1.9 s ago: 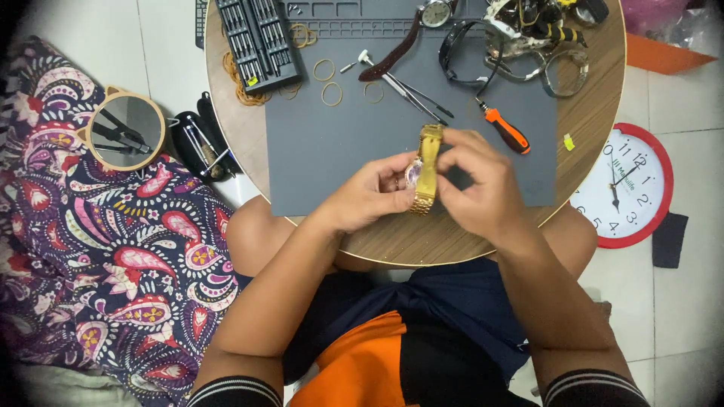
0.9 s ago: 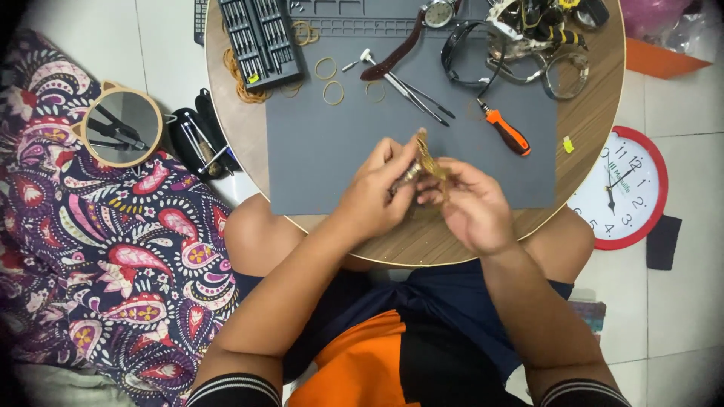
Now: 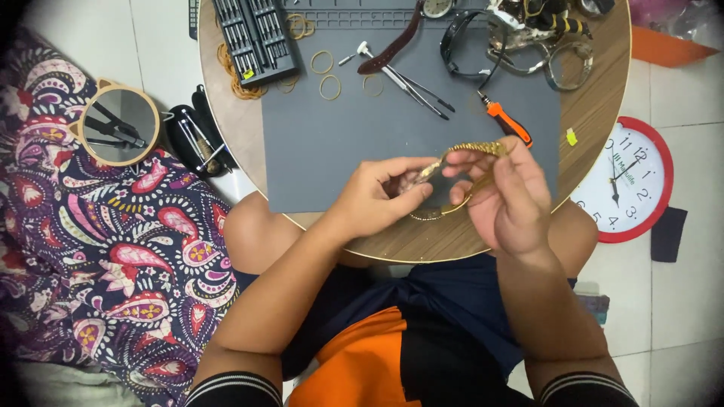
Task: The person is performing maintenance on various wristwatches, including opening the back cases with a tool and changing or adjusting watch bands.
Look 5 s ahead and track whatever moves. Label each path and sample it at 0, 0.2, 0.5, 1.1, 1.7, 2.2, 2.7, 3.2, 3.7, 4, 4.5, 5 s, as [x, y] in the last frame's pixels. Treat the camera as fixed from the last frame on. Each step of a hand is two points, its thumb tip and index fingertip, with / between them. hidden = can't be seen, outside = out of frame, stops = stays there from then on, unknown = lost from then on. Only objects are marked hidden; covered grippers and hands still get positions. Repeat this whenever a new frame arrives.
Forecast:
gold metal wristwatch: [443, 172] [435, 168] [431, 165] [421, 163] [428, 165] [432, 164] [426, 168] [410, 165] [412, 175] [408, 172] stops
left hand: [424, 190]/[432, 166] [418, 189]/[432, 179] [417, 182]/[432, 193] [411, 186]/[426, 143] [411, 187]/[421, 137] [418, 187]/[429, 143] [411, 176]/[438, 153] [402, 171]/[417, 145] [401, 174]/[423, 168] [401, 168]/[425, 158] [403, 166]/[427, 158] [397, 163]/[422, 152]
right hand: [501, 162]/[487, 156] [493, 145]/[476, 145] [481, 139]/[467, 137] [427, 171]/[445, 128] [428, 171]/[455, 135] [436, 167]/[445, 141] [443, 171]/[458, 172] [433, 175]/[446, 159] [422, 184]/[436, 178] [427, 168]/[427, 171] [435, 164]/[431, 167] [421, 167]/[422, 155]

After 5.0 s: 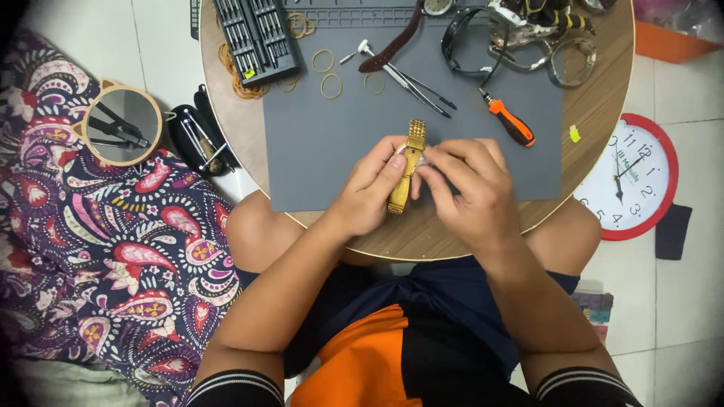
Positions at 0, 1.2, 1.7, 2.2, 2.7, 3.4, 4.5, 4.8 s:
gold metal wristwatch: [407, 165] [406, 149] [411, 149] [404, 171] [420, 150] [413, 131] [444, 148] [424, 144]
clear plastic film: [422, 161] [504, 111] [533, 87] [567, 58] stops
small clear plastic film: hidden hidden hidden hidden [433, 132] hidden [563, 112] [563, 112]
left hand: [399, 158]/[424, 148] [397, 160]/[411, 135] [411, 163]/[415, 132] [417, 177]/[427, 154] [420, 177]/[404, 113] [398, 159]/[403, 109] [431, 185]/[417, 132] [415, 173]/[421, 136]
right hand: [423, 162]/[424, 150] [522, 113]/[524, 113] [518, 83]/[513, 65] [427, 145]/[410, 154] [450, 125]/[444, 129] [523, 64]/[539, 46] [436, 152]/[431, 130] [437, 158]/[442, 130]

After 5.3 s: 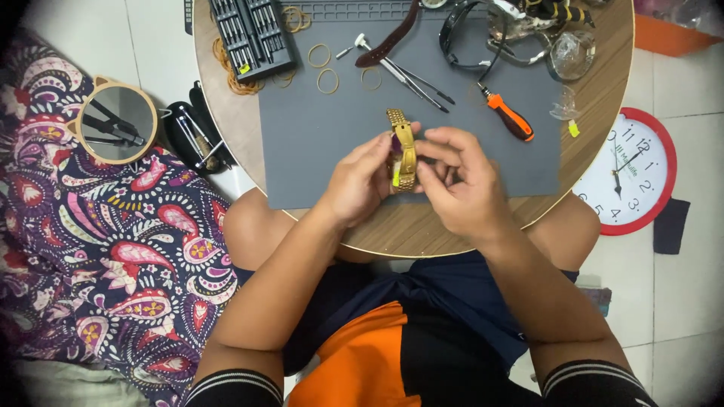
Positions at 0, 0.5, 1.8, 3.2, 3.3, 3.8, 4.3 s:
gold metal wristwatch: [403, 150] [401, 152] [406, 156] [384, 127] [381, 132] [391, 148] [394, 146]
left hand: [388, 137]/[418, 126] [387, 139]/[414, 133] [403, 149]/[421, 141] [389, 129]/[404, 121] [389, 130]/[402, 119] [395, 152]/[414, 133] [400, 150]/[409, 134]
right hand: [423, 167]/[430, 132] [420, 162]/[422, 126] [415, 175]/[428, 180] [408, 209]/[412, 208] [418, 194]/[418, 196] [501, 113]/[485, 101] [416, 173]/[410, 163]

